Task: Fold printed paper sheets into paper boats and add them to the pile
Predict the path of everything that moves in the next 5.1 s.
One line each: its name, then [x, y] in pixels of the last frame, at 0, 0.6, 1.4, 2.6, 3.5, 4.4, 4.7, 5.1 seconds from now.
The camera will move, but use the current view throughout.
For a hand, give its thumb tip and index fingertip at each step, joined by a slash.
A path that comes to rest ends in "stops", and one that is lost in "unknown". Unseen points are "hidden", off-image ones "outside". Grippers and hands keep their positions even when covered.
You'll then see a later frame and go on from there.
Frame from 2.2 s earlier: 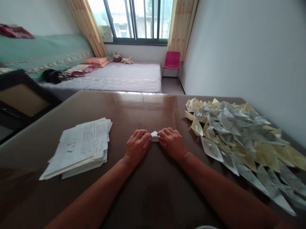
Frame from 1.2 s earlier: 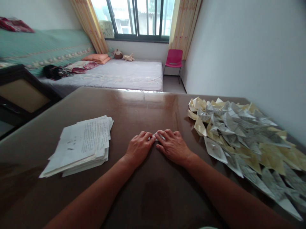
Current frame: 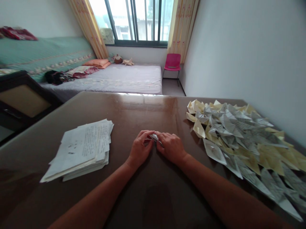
white printed paper boat: [154, 137] [155, 140] [157, 144] [156, 143] [156, 145] [157, 145] [154, 141] [157, 146]
left hand: [153, 140]/[156, 134] [151, 141]/[152, 140] [152, 149]/[157, 150] [151, 154]/[159, 151] [153, 142]/[154, 142] [153, 144]/[154, 145] [149, 139]/[149, 142] [153, 144]/[153, 146]
right hand: [158, 141]/[155, 133] [160, 141]/[158, 138] [164, 142]/[161, 143] [158, 151]/[156, 146] [157, 141]/[158, 142] [157, 141]/[160, 144] [160, 137]/[162, 139] [156, 142]/[158, 144]

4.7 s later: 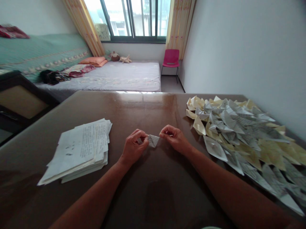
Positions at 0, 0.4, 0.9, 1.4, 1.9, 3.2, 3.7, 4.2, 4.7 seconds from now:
white printed paper boat: [153, 140] [157, 144] [153, 132] [153, 131] [155, 143] [156, 141] [157, 139] [156, 141] [155, 136]
left hand: [148, 138]/[148, 141] [152, 143]/[153, 144] [142, 132]/[142, 132] [148, 141]/[148, 127] [150, 143]/[156, 138] [154, 144]/[151, 146] [154, 142]/[150, 144] [155, 145]/[155, 145] [151, 138]/[150, 140]
right hand: [159, 135]/[161, 137] [156, 140]/[157, 142] [164, 129]/[164, 131] [165, 131]/[164, 132] [159, 142]/[158, 137] [159, 144]/[159, 143] [161, 142]/[163, 140] [159, 144]/[160, 140] [163, 136]/[163, 137]

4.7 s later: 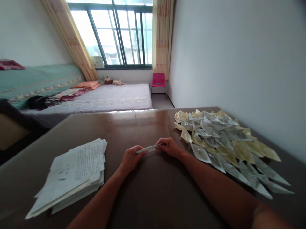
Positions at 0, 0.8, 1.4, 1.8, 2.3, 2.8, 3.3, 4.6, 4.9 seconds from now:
white printed paper boat: [150, 149] [152, 150] [237, 117] [228, 120] hidden hidden hidden hidden hidden
white printed paper sheet: [71, 167] [71, 167] [71, 167] [71, 167] [71, 167] [71, 167] [71, 167] [79, 172] [76, 175]
left hand: [146, 151]/[145, 154] [143, 155]/[146, 148] [147, 157]/[152, 154] [148, 159]/[153, 157] [143, 160]/[147, 157] [87, 184]/[84, 176] [84, 183]/[82, 178] [85, 184]/[82, 180] [79, 183]/[76, 179]
right hand: [157, 148]/[157, 150] [162, 151]/[160, 148] [247, 122]/[245, 121] [234, 120]/[234, 120] [195, 129]/[191, 129] [145, 181]/[146, 181] [147, 186]/[147, 186] stops

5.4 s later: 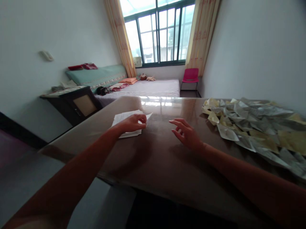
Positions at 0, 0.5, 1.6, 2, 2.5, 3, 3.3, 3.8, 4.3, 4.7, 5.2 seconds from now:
white printed paper sheet: [138, 119] [175, 131] [180, 123] [179, 123] [180, 122] [181, 122] [182, 122] [182, 124] [177, 128] [176, 128] [179, 130]
left hand: [147, 127]/[146, 126] [166, 146]/[172, 134] [170, 130]/[173, 130] [169, 128]/[172, 128] [173, 132]/[180, 128] [182, 146]/[184, 136] [180, 145]/[183, 136] [167, 136]/[171, 134] [170, 134]/[171, 133] [170, 131]/[172, 130] [166, 137]/[175, 138]
right hand: [173, 132]/[169, 124] [187, 136]/[188, 141] [188, 134]/[184, 133] [188, 133]/[185, 133] [188, 133]/[185, 132] [188, 132]/[186, 131] [189, 139]/[186, 137] [187, 138]/[189, 138] [185, 137]/[186, 138] [183, 136]/[176, 133] [184, 141]/[179, 141]

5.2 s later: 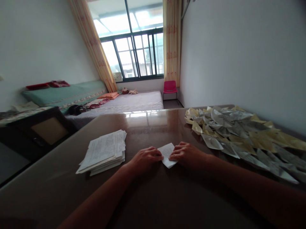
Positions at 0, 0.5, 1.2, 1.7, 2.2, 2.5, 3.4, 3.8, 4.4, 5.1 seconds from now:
white printed paper sheet: [168, 155] [167, 152] [167, 151] [167, 152] [166, 152] [167, 151] [169, 152] [174, 150] [165, 151] [165, 152]
left hand: [156, 161]/[165, 160] [154, 163]/[165, 163] [153, 163]/[163, 162] [163, 169]/[168, 155] [163, 174]/[169, 159] [163, 173]/[169, 159] [162, 162]/[161, 149] [161, 158]/[165, 148] [164, 161]/[164, 160] [159, 166]/[164, 166]
right hand: [175, 162]/[170, 163] [176, 156]/[176, 158] [171, 149]/[177, 150] [171, 150]/[178, 151] [173, 151]/[169, 146] [178, 163]/[172, 158] [176, 152]/[171, 136] [174, 140]/[172, 131] [173, 167]/[168, 155] [172, 156]/[179, 158]

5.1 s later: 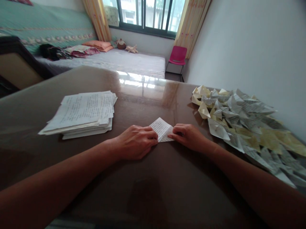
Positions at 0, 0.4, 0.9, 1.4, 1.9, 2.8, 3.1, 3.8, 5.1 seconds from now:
left hand: [153, 145]/[158, 145] [153, 145]/[156, 145] [156, 145]/[162, 143] [156, 145]/[164, 143] [157, 146]/[163, 143] [154, 142]/[161, 135] [150, 136]/[157, 131] [151, 133]/[155, 132] [159, 134]/[159, 129]
right hand: [169, 136]/[176, 139] [168, 135]/[176, 138] [169, 136]/[176, 138] [170, 135]/[174, 134] [179, 152]/[168, 143] [175, 143]/[169, 138] [174, 137]/[169, 134] [171, 136]/[168, 134] [167, 139]/[167, 136]

